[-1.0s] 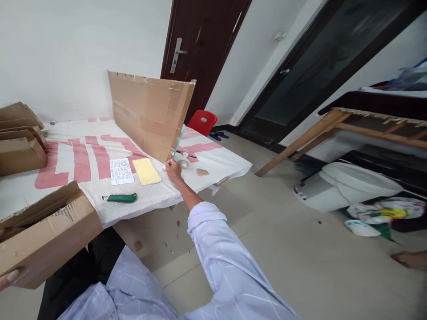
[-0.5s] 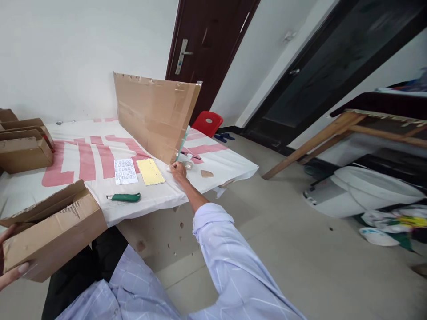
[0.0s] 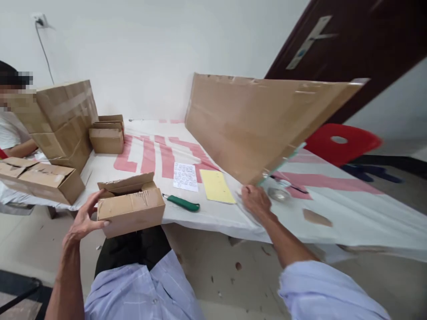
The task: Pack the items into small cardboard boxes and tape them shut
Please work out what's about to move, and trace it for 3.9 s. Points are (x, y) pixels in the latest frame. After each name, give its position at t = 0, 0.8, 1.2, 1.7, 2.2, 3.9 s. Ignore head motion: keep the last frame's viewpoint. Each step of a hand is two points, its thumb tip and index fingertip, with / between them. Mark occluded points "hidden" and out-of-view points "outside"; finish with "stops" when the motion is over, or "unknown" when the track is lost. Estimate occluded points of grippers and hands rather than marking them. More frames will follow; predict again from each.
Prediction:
small open cardboard box: (131, 206) (136, 209) (134, 211) (136, 214) (135, 213) (123, 197)
purple plastic packet: hidden hidden (129, 216) (129, 216) (128, 217) (105, 133)
crumpled wad of clear tape: (249, 188) (242, 199) stops
left hand: (109, 221)/(105, 191) (114, 230)/(109, 192) (115, 234)/(109, 194) (116, 237)/(109, 195) (114, 233)/(110, 194) (93, 137)/(100, 130)
right hand: (245, 188)/(240, 190) (190, 181)/(186, 179) (142, 233)/(143, 236) (142, 220)/(140, 216) (141, 211)/(141, 216) (130, 129)/(124, 137)

